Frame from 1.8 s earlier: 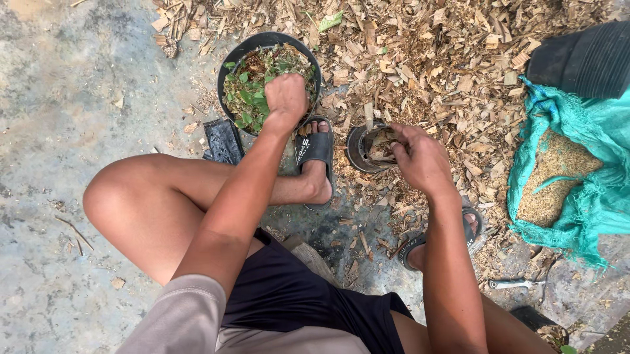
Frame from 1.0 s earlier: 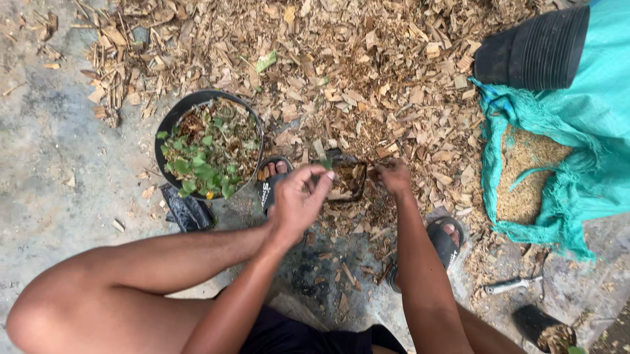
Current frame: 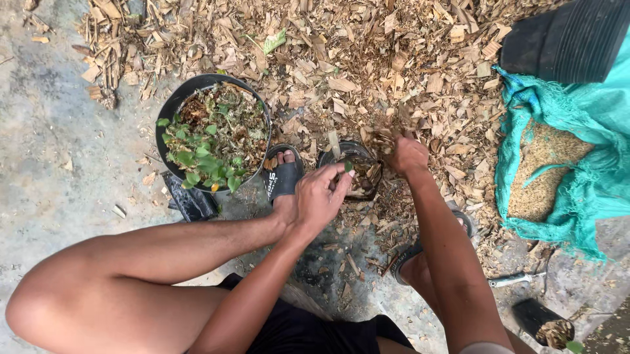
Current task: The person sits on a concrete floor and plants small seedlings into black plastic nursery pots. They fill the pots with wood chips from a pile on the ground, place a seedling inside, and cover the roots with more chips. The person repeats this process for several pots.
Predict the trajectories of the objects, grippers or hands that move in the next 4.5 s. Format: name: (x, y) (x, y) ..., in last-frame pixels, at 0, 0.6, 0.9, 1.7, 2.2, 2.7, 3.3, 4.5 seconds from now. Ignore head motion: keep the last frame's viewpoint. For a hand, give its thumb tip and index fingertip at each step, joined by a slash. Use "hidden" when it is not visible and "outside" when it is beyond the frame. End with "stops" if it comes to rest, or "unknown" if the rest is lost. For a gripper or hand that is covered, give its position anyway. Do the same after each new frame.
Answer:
small green-leaved seedling: (348, 166) (349, 154) (345, 151) (368, 146) (368, 156) (370, 169) (370, 174) (365, 168)
handful of wood chips: (390, 138) (411, 161) (381, 158) (371, 181) hidden hidden hidden hidden
left hand: (350, 175)/(347, 168) (352, 165)/(348, 157) (348, 162)/(346, 155) (362, 158)/(362, 149) (361, 165)/(359, 157) (357, 172)/(357, 164) (358, 178)/(356, 166) (360, 183)/(353, 165)
right hand: (382, 157)/(394, 136) (426, 159)/(433, 145) (378, 155)/(406, 143) (367, 187)/(373, 171) (363, 200)/(369, 181) (378, 190)/(389, 169) (472, 165)/(475, 162) (431, 182)/(442, 174)

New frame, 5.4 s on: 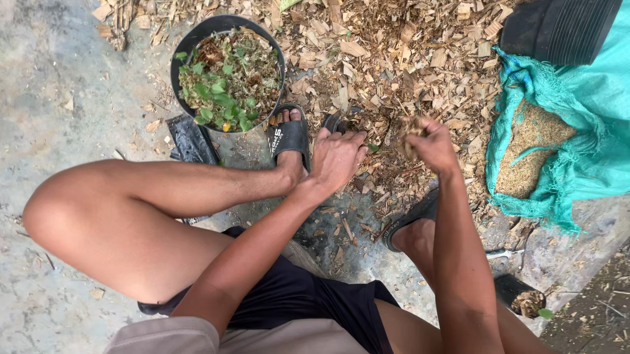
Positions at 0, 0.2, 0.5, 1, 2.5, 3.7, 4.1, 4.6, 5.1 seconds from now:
small green-leaved seedling: (373, 148) (378, 150) (373, 144) (372, 146) (370, 143) (360, 119) (366, 120) (377, 111) (369, 116)
handful of wood chips: (409, 134) (382, 116) (358, 122) (356, 118) (354, 134) hidden hidden hidden hidden
left hand: (362, 149)/(362, 137) (363, 147)/(360, 142) (362, 144)/(361, 137) (347, 133)/(351, 120) (327, 111)/(328, 97) (354, 138)/(347, 124) (351, 135)/(358, 116) (359, 135)/(358, 120) (341, 143)/(342, 139)
right hand: (407, 139)/(400, 127) (389, 130)/(375, 117) (372, 129)/(355, 112) (367, 121)/(351, 116) (401, 121)/(401, 119) (375, 138)/(391, 123) (372, 158)/(367, 145) (366, 158)/(364, 151) (361, 154)/(365, 152)

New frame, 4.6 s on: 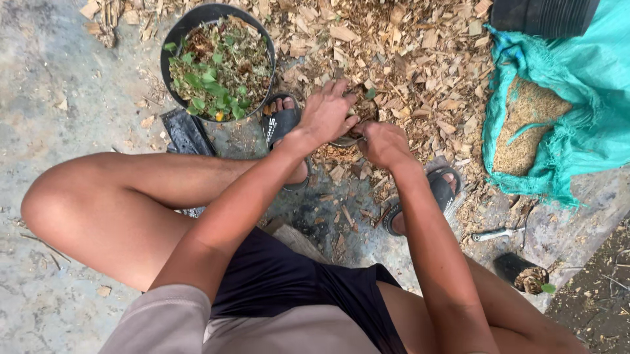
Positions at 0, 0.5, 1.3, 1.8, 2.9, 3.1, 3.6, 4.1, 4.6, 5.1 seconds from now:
small green-leaved seedling: (370, 94) (363, 101) (357, 113) (355, 118) (355, 131) (359, 124) (357, 115) (355, 112) (366, 98) (362, 107)
handful of wood chips: hidden hidden hidden hidden hidden hidden (383, 152) (369, 95) (354, 124) hidden
left hand: (353, 120)/(351, 105) (335, 128)/(336, 125) (345, 130)/(350, 118) (346, 127)/(347, 112) (346, 135)/(350, 117) (348, 130)/(352, 112) (352, 122)/(355, 110) (346, 120)/(349, 109) (350, 112)/(349, 104) (340, 114)/(349, 99)
right hand: (362, 143)/(359, 136) (356, 139)/(360, 136) (366, 125)/(360, 110) (397, 108)/(390, 93) (369, 134)/(369, 113) (353, 173)/(373, 137) (381, 150)/(379, 144) (376, 99)/(369, 84) (358, 135)/(366, 123) (365, 122)/(364, 107)

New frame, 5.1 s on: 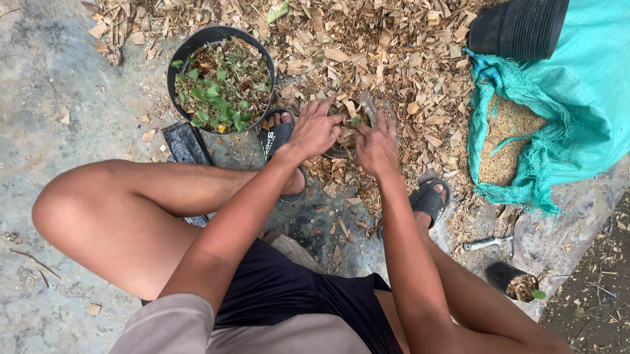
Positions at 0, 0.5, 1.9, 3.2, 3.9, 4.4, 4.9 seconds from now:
small green-leaved seedling: (355, 122) (353, 130) (358, 110) (360, 116) stops
handful of wood chips: hidden (395, 156) (387, 149) (357, 134) hidden hidden hidden
left hand: (335, 128)/(343, 115) (331, 133)/(341, 118) (343, 128)/(352, 109) (340, 124)/(347, 109) (339, 96)/(340, 92) (339, 127)/(340, 109) (334, 115)/(330, 102)
right hand: (358, 136)/(358, 122) (389, 152)/(414, 147) (376, 154)/(378, 146) (360, 143)/(361, 132) (355, 145)/(357, 137) (350, 142)/(352, 133) (384, 139)/(390, 132)

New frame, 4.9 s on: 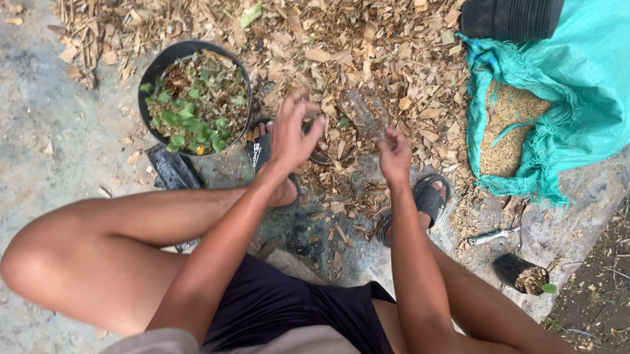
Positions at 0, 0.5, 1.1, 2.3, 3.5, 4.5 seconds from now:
handful of wood chips: hidden (370, 101) (333, 69) (356, 119) hidden hidden
left hand: (320, 119)/(314, 106) (334, 156)/(332, 140) (334, 161)/(331, 145) (331, 131)/(326, 125) (320, 118)/(329, 100) (324, 129)/(335, 114)
right hand: (377, 137)/(383, 129) (367, 112)/(378, 106) (337, 93)/(327, 70) (361, 120)/(348, 108) (360, 136)/(359, 123) (356, 155)/(350, 147)

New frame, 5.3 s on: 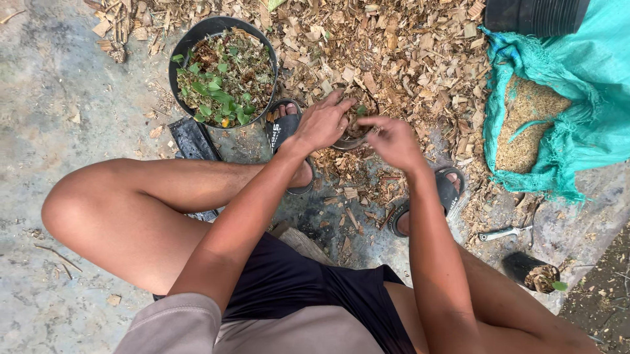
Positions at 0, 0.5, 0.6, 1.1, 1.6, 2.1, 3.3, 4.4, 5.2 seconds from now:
handful of wood chips: hidden hidden hidden hidden (399, 161) (385, 173) (354, 120) hidden hidden
left hand: (343, 119)/(352, 98) (347, 135)/(340, 104) (345, 135)/(338, 106) (350, 132)/(344, 101) (356, 149)/(355, 130) (348, 122)/(346, 120) (351, 128)/(352, 103) (341, 130)/(344, 117) (345, 119)/(339, 103)
right hand: (370, 137)/(364, 124) (387, 122)/(383, 117) (384, 122)/(390, 110) (386, 160)/(394, 135) (385, 171)/(403, 147) (387, 175)/(383, 166) (366, 134)/(376, 114) (376, 128)/(375, 119) (372, 123)/(381, 133)

